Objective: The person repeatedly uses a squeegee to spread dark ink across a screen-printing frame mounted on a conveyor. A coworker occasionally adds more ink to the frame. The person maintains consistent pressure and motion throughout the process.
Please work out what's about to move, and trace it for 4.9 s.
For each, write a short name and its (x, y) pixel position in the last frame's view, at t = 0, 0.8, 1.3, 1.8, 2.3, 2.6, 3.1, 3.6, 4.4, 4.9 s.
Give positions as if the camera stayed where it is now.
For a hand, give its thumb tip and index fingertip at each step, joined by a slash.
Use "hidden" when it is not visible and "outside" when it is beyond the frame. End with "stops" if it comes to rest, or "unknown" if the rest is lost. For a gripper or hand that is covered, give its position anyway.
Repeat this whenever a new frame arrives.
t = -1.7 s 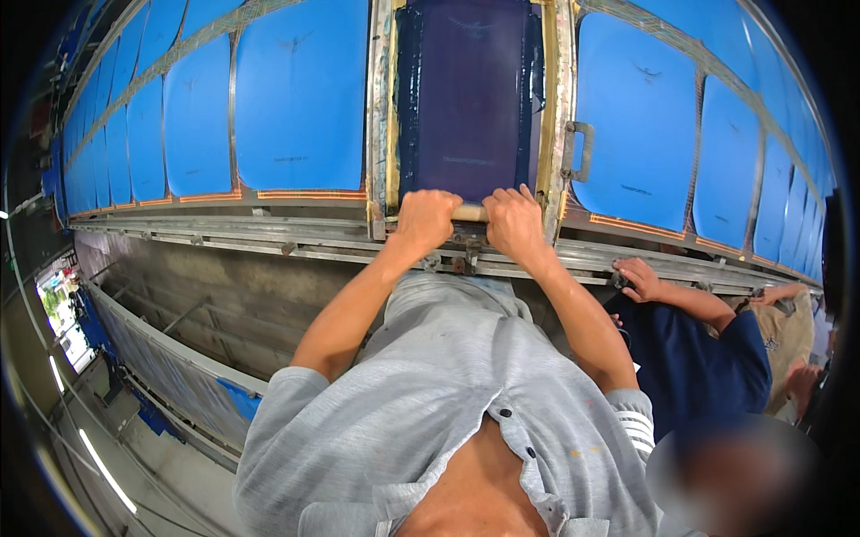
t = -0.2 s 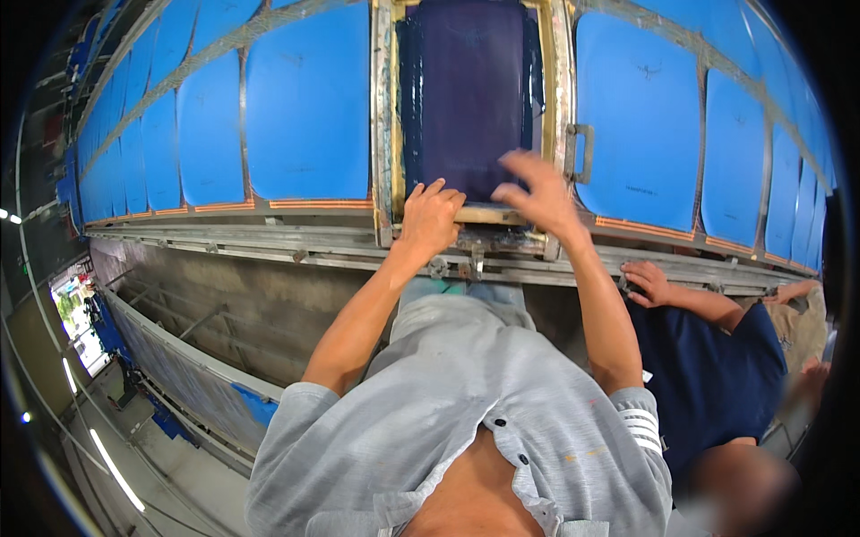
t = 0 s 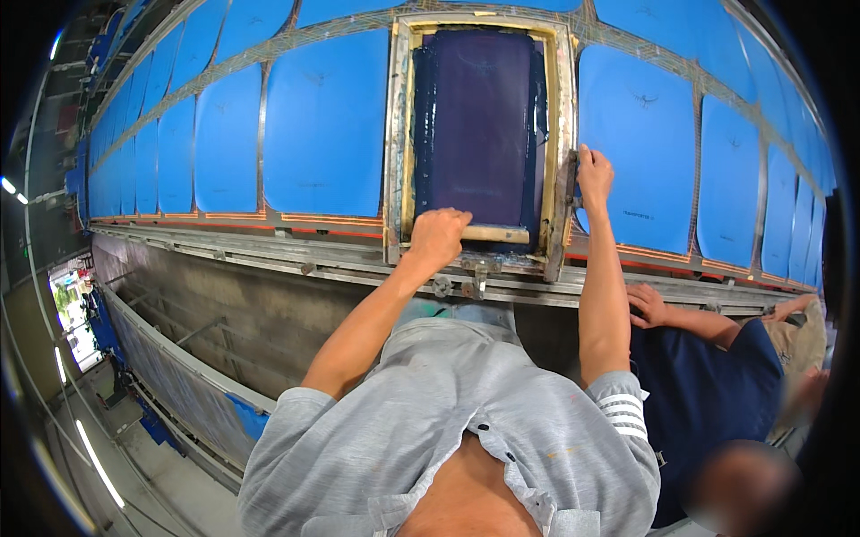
wooden-handled squeegee: (481, 234) (344, 225) (341, 241) (362, 96) (372, 55) (356, 171) (359, 135) (376, 35) (360, 211) (344, 221)
screen-printing frame with side handle: (480, 138) (364, 130) (370, 136) (355, 132) (355, 132) (355, 132) (355, 132) (355, 132) (355, 132) (370, 117)
left hand: (455, 231)/(465, 220) (323, 228)/(337, 214) (318, 243)/(331, 232) (344, 101)/(350, 95) (345, 61)/(355, 59) (337, 172)/(341, 172) (336, 139)/(343, 137) (349, 46)/(359, 41) (339, 212)/(345, 209) (324, 222)/(336, 208)
right hand: (581, 146)/(589, 150) (454, 132)/(459, 140) (454, 133)/(460, 140) (406, 68)/(423, 55) (396, 55)/(398, 55) (379, 174)/(376, 170) (383, 137)/(382, 134) (399, 41)/(397, 37) (378, 169)/(400, 145) (458, 112)/(462, 110)

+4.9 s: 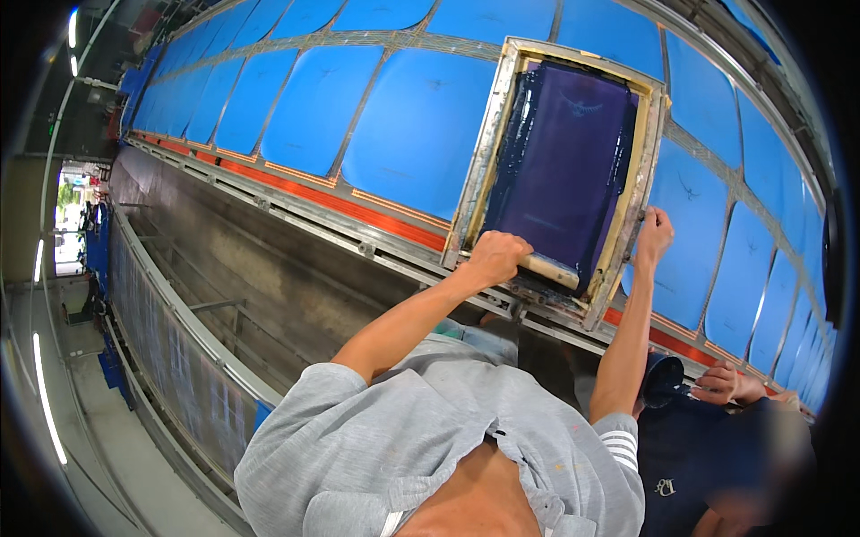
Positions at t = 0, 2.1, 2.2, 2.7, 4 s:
wooden-handled squeegee: (533, 264) (411, 210) stops
screen-printing frame with side handle: (562, 172) (416, 131) stops
left hand: (510, 258)/(527, 249) (395, 203)/(412, 202) (393, 202)/(410, 201) (394, 199)/(403, 199) (395, 198)/(403, 198)
right hand: (648, 208)/(646, 206) (392, 371)/(394, 375) (395, 368)/(396, 372) (406, 359)/(406, 364) (414, 348)/(416, 353)

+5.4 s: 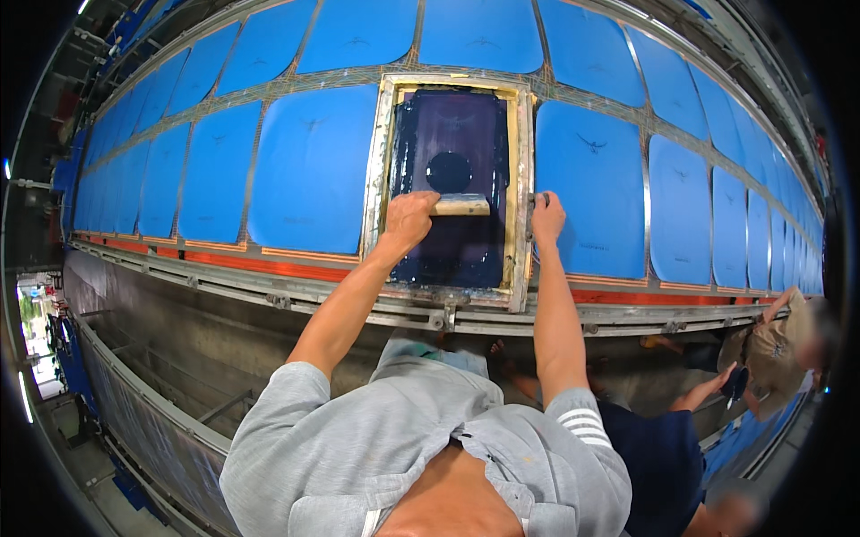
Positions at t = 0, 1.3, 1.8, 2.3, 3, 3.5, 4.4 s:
wooden-handled squeegee: (446, 205) (462, 191) (455, 233) (467, 86) (450, 268) (447, 273) (306, 257)
screen-printing frame with side handle: (450, 188) (453, 185) (453, 185) (453, 185) (453, 185) (450, 190) (350, 179)
left hand: (422, 208)/(435, 198) (439, 191)/(444, 190) (426, 233)/(440, 229) (442, 85)/(451, 85) (428, 266)/(435, 261) (421, 274)/(437, 262) (290, 254)/(297, 249)
right hand: (538, 195)/(545, 192) (484, 191)/(481, 190) (479, 235)/(476, 233) (489, 92)/(483, 89) (474, 272)/(470, 264) (544, 183)/(546, 188) (420, 173)/(425, 177)

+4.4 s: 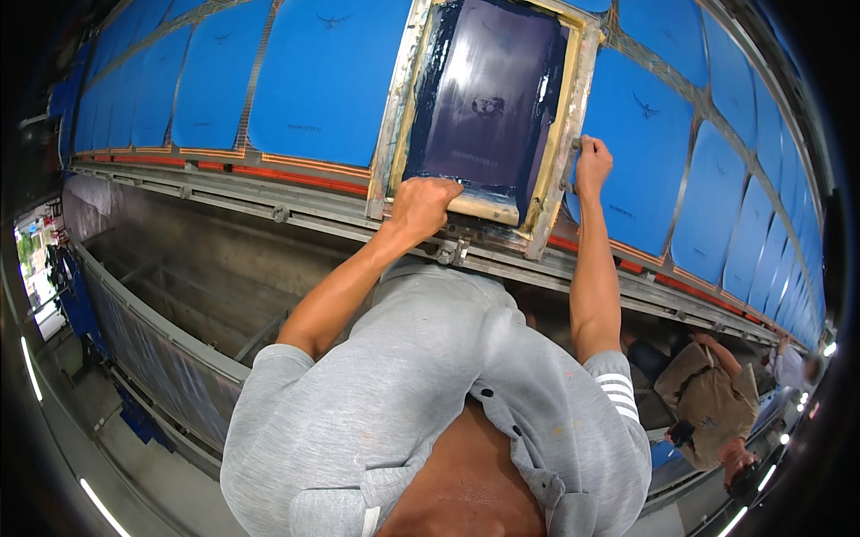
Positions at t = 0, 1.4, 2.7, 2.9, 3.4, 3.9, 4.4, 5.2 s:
wooden-handled squeegee: (466, 205) (495, 48) (512, 16) (497, 77) (461, 208) (462, 211) (338, 172) (330, 160)
screen-printing frame with side handle: (489, 110) (479, 114) (479, 114) (479, 114) (479, 114) (488, 114) (369, 88) (372, 87)
left hand: (442, 198)/(454, 193) (474, 42)/(483, 42) (487, 12)/(498, 12) (474, 72)/(485, 71) (442, 205)/(457, 195) (435, 210)/(453, 196) (311, 170)/(332, 156) (304, 161)/(323, 143)
right hand: (585, 136)/(584, 140) (517, 59)/(518, 58) (533, 27)/(527, 24) (520, 87)/(519, 84) (475, 207)/(488, 178) (591, 136)/(586, 140) (462, 94)/(462, 102) (460, 93)/(464, 104)

